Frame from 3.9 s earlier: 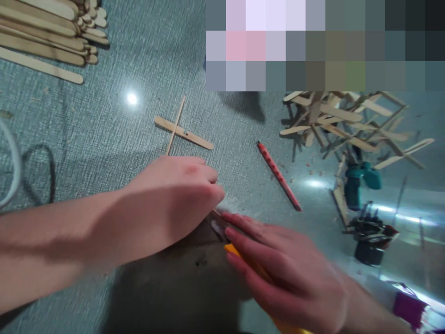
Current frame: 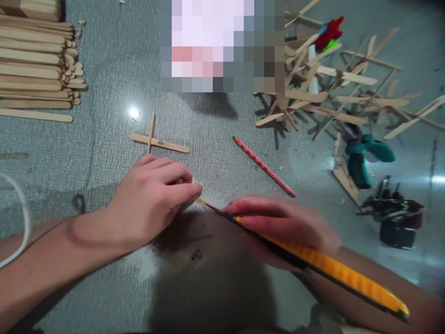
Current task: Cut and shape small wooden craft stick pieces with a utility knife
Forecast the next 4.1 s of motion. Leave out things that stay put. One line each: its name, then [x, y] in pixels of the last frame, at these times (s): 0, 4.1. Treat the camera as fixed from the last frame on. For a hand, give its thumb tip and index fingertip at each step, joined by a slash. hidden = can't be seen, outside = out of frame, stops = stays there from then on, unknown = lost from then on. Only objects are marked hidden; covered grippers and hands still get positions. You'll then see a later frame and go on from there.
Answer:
yellow and black utility knife: [306, 260] [332, 264]
left hand: [193, 191]/[198, 196] [197, 205]/[202, 196]
right hand: [238, 231]/[225, 225] [249, 226]/[248, 220]

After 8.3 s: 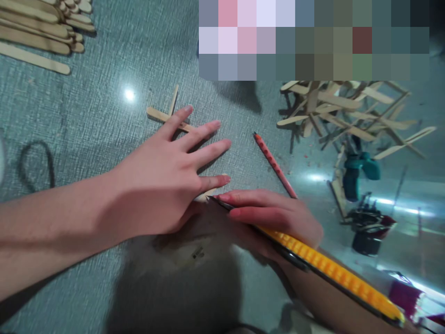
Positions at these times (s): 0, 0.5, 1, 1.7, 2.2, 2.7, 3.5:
yellow and black utility knife: hidden hidden [295, 273] [296, 270] [296, 269] [316, 262] [340, 258]
left hand: [199, 205]/[223, 181] [200, 205]/[222, 181] [201, 205]/[222, 181] [198, 203]/[222, 179] [198, 207]/[222, 179] [203, 208]/[222, 179] [200, 189]/[199, 196]

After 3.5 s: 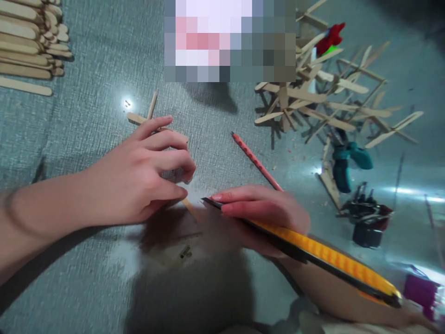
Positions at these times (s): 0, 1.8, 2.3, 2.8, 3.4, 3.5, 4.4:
yellow and black utility knife: [302, 249] [269, 268] [283, 259] [298, 250] [308, 233] [306, 236] [285, 240]
wooden craft stick: [186, 202] [188, 202] [190, 202] [191, 203] [195, 197] stops
left hand: [180, 191]/[182, 198] [174, 186]/[180, 199] [173, 183]/[172, 201] [171, 183]/[179, 197] [189, 185]/[181, 188] [187, 184]/[181, 189] [184, 192]/[180, 197]
right hand: [223, 218]/[218, 220] [209, 229]/[197, 225] unknown

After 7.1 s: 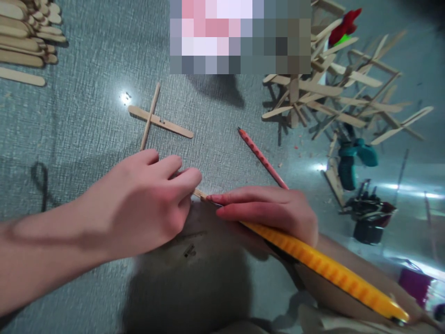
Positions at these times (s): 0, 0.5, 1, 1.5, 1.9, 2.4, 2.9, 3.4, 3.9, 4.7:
yellow and black utility knife: [306, 257] [320, 244] [333, 238] [331, 255] [322, 234] [307, 244] [292, 253] [287, 257] [282, 260] [288, 270]
wooden craft stick: [197, 193] [196, 192] [200, 204] [189, 200] [189, 193] [198, 197] [195, 195] [196, 195] [203, 196] [200, 197]
left hand: [182, 195]/[174, 198] [185, 192]/[173, 200] [199, 204]/[187, 208] [186, 206]/[211, 183] [194, 187]/[198, 179] [193, 185]/[188, 193] [189, 180]/[185, 195] [186, 180]/[186, 197] [188, 199]/[174, 215] [185, 201]/[167, 220]
right hand: [228, 227]/[214, 220] [239, 220]/[233, 218] [238, 212]/[240, 212] [230, 220]/[232, 222] [230, 204]/[229, 203] unknown

